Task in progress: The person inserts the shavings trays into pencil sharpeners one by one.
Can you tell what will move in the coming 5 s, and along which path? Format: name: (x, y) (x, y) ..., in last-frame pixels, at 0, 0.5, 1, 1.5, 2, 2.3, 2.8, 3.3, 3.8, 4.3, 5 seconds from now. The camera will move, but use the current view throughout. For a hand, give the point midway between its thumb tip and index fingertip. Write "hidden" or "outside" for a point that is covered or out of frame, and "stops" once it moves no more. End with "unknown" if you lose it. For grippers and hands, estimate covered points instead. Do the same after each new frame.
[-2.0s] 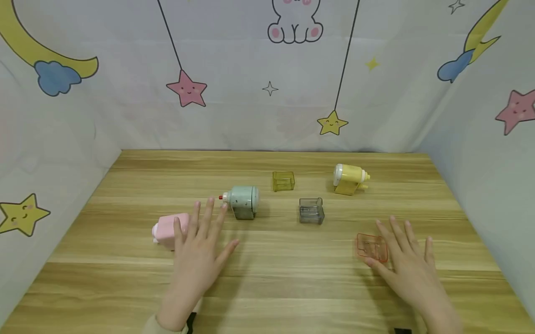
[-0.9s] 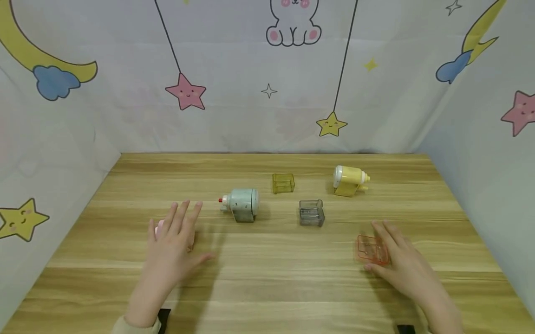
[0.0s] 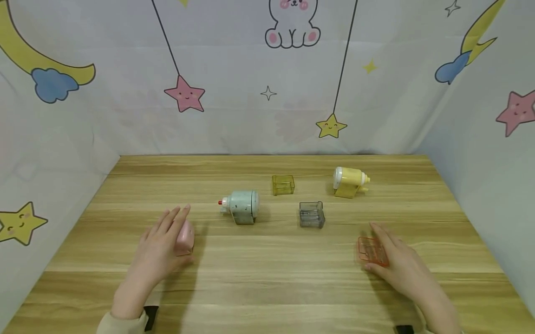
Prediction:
pink pencil sharpener: (180, 237) (179, 236) (179, 235) (178, 236) (178, 237) (179, 237) (182, 238) (184, 240) (185, 240) (188, 241) (192, 242)
left hand: (189, 232) (183, 230) (183, 237) (182, 238) (183, 238) (184, 239) (186, 240) (189, 241) (191, 241) (193, 241) (197, 242)
right hand: (360, 242) (358, 247) (359, 250) (359, 252) (359, 251) (357, 251) (357, 251) (355, 251) (355, 250) (353, 250) (350, 249)

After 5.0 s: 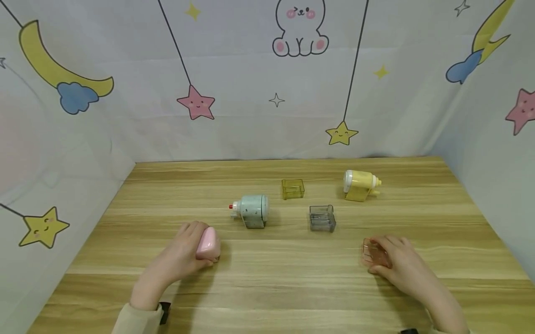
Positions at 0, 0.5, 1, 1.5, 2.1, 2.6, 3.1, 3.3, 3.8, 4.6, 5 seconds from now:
pink pencil sharpener: (205, 243) (208, 243) (210, 244) (212, 244) (215, 243) (218, 244) (220, 244) (222, 244) (225, 244) (229, 244) (233, 244)

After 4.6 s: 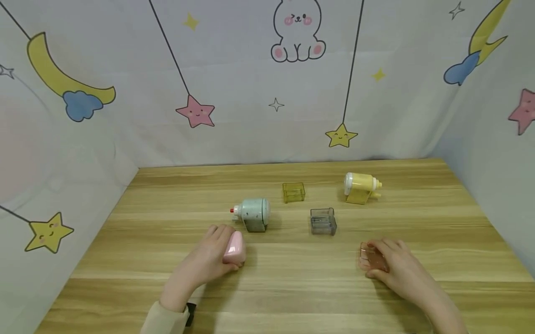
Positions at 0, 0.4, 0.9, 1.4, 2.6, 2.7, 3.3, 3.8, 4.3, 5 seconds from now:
pink pencil sharpener: (231, 248) (234, 247) (237, 247) (239, 247) (249, 247) (250, 247) (258, 247) (262, 248) (266, 248) (271, 248)
translucent pink shavings tray: (374, 258) (374, 257) (372, 257) (372, 257) (370, 257) (369, 257) (369, 257) (367, 257) (364, 256) (360, 257)
left hand: (234, 249) (237, 248) (240, 247) (242, 247) (252, 249) (253, 249) (259, 248) (264, 249) (267, 249) (272, 249)
right hand: (360, 257) (359, 256) (358, 256) (358, 257) (356, 256) (356, 256) (355, 256) (353, 256) (351, 256) (347, 256)

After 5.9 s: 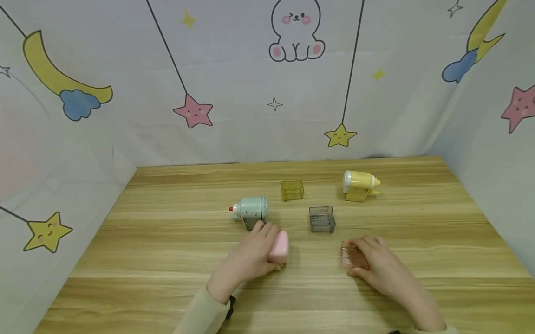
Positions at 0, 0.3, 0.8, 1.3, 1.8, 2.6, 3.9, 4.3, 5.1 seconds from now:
pink pencil sharpener: (276, 247) (278, 247) (282, 247) (285, 248) (288, 247) (293, 247) (299, 247) (301, 247) (304, 247)
translucent pink shavings tray: (354, 255) (353, 255) (351, 256) (348, 255) (348, 256) (346, 256) (341, 256) stops
left hand: (277, 248) (279, 248) (282, 248) (285, 249) (288, 249) (292, 248) (297, 249) (299, 248) (303, 249)
right hand: (342, 254) (341, 254) (338, 254) (336, 255) (335, 255) (335, 255) (328, 256) (327, 256) (324, 257)

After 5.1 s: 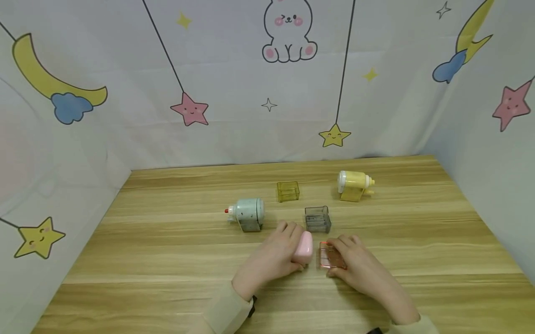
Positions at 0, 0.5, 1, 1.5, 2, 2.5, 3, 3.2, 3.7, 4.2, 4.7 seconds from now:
pink pencil sharpener: (300, 248) (303, 248) (306, 248) (309, 248) stops
right hand: (319, 257) (318, 256) (318, 255) (316, 254) (314, 252) (314, 254) (310, 250) stops

